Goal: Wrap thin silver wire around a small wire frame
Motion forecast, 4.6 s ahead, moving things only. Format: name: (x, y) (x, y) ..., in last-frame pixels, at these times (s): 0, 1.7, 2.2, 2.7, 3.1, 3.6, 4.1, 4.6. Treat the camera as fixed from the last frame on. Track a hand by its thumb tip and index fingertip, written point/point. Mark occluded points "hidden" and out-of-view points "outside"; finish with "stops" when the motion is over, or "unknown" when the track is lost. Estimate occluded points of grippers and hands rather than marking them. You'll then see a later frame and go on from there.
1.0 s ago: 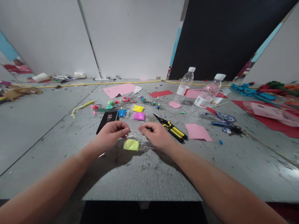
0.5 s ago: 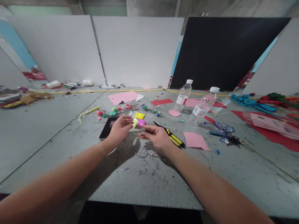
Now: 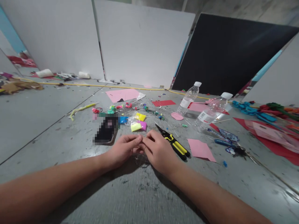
left hand: (146, 138)/(147, 144) (145, 171)/(147, 176) unknown
right hand: (141, 144)/(138, 144) (145, 153)/(151, 164) (144, 150)/(148, 156) (149, 154)/(149, 160) (149, 151)/(148, 153) (148, 152)/(148, 158) (150, 148)/(151, 154) (150, 148)/(147, 154)

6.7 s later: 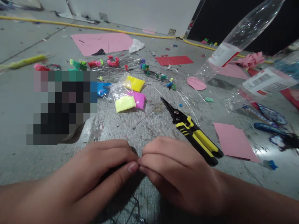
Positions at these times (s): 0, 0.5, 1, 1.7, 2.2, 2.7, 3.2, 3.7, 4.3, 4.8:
gray-green clay lump: hidden (123, 144) (135, 138) stops
small gray-green clay piece: hidden hidden hidden hidden (137, 173) (137, 170) (140, 171) hidden hidden (137, 181)
left hand: (137, 164)/(138, 183) (126, 148)/(130, 132) (142, 169)/(141, 184) (142, 180)/(133, 184) (139, 185)/(120, 192) (137, 172)/(128, 186) (142, 166)/(136, 182) (144, 162)/(137, 179) (143, 167)/(134, 183) (143, 173)/(132, 189)
right hand: (143, 168)/(143, 176) (143, 149)/(143, 155) (142, 175)/(137, 186) (137, 175)/(127, 170) (125, 188)/(132, 172) (136, 178)/(133, 167) (145, 177)/(144, 187) (141, 176)/(142, 179) (138, 184)/(131, 183) (138, 192)/(124, 181)

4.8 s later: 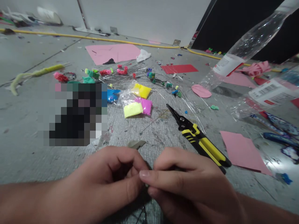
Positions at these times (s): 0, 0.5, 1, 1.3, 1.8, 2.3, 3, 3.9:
small gray-green clay piece: (147, 185) (145, 181) (155, 176) (162, 164) hidden hidden (174, 160) (169, 157)
left hand: (153, 177)/(141, 192) (151, 183)/(135, 195) (152, 182)/(138, 197) (151, 176)/(147, 189) (143, 173)/(148, 174) (147, 167)/(152, 174) (192, 165)/(176, 165) (187, 166)/(173, 158)
right hand: (149, 195)/(136, 183) (143, 185)/(143, 181) (149, 192)/(154, 174) (156, 167)/(155, 162) (164, 172)/(162, 152) (182, 133)/(166, 157) (175, 166)/(180, 197) (168, 161)/(173, 192)

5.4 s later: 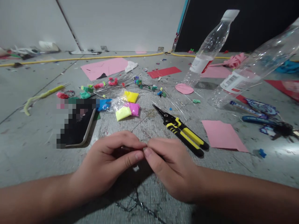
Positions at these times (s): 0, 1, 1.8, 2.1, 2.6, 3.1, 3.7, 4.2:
small gray-green clay piece: (145, 148) (143, 162) (140, 171) (138, 165) hidden hidden hidden hidden
left hand: (146, 153)/(151, 154) (147, 161)/(157, 160) (147, 170)/(151, 173) (142, 168)/(147, 170) (135, 162)/(146, 163) (129, 142)/(132, 139) (131, 148)/(138, 152) (136, 147)/(137, 141)
right hand: (143, 152)/(161, 170) (139, 171)/(154, 178) (136, 188)/(153, 187) (135, 177)/(156, 180) (151, 139)/(157, 161) (150, 136)/(158, 154) (139, 151)/(142, 162) (140, 143)/(139, 152)

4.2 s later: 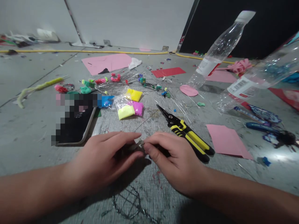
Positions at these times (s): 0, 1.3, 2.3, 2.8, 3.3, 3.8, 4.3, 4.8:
gray-green clay lump: (137, 146) hidden hidden (130, 138) (130, 138) (130, 138) hidden hidden
small gray-green clay piece: hidden hidden (139, 161) (139, 162) (143, 154) (147, 145) (150, 130) hidden
left hand: (140, 149)/(141, 142) (128, 133)/(133, 133) (147, 159)/(137, 164) (140, 167)/(127, 173) (139, 160)/(137, 170) (144, 165)/(147, 171) (139, 133)/(133, 141) (139, 132)/(135, 139)
right hand: (145, 145)/(143, 155) (144, 148)/(142, 159) (142, 161)/(132, 159) (135, 173)/(136, 168) (145, 146)/(149, 153) (146, 149)/(146, 152) (174, 143)/(146, 132) (142, 195)/(141, 128)

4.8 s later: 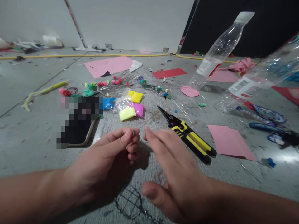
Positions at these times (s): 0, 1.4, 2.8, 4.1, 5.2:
small gray-green clay piece: (133, 133) (136, 138) (137, 139) hidden hidden
left hand: (140, 133)/(136, 141) (148, 139)/(140, 150) (144, 141)/(136, 151) (143, 142)/(139, 149) (137, 144)/(140, 137)
right hand: (143, 195)/(142, 129) (125, 187)/(138, 136) (130, 183)/(140, 138) (134, 173)/(137, 141) (137, 175)/(132, 144)

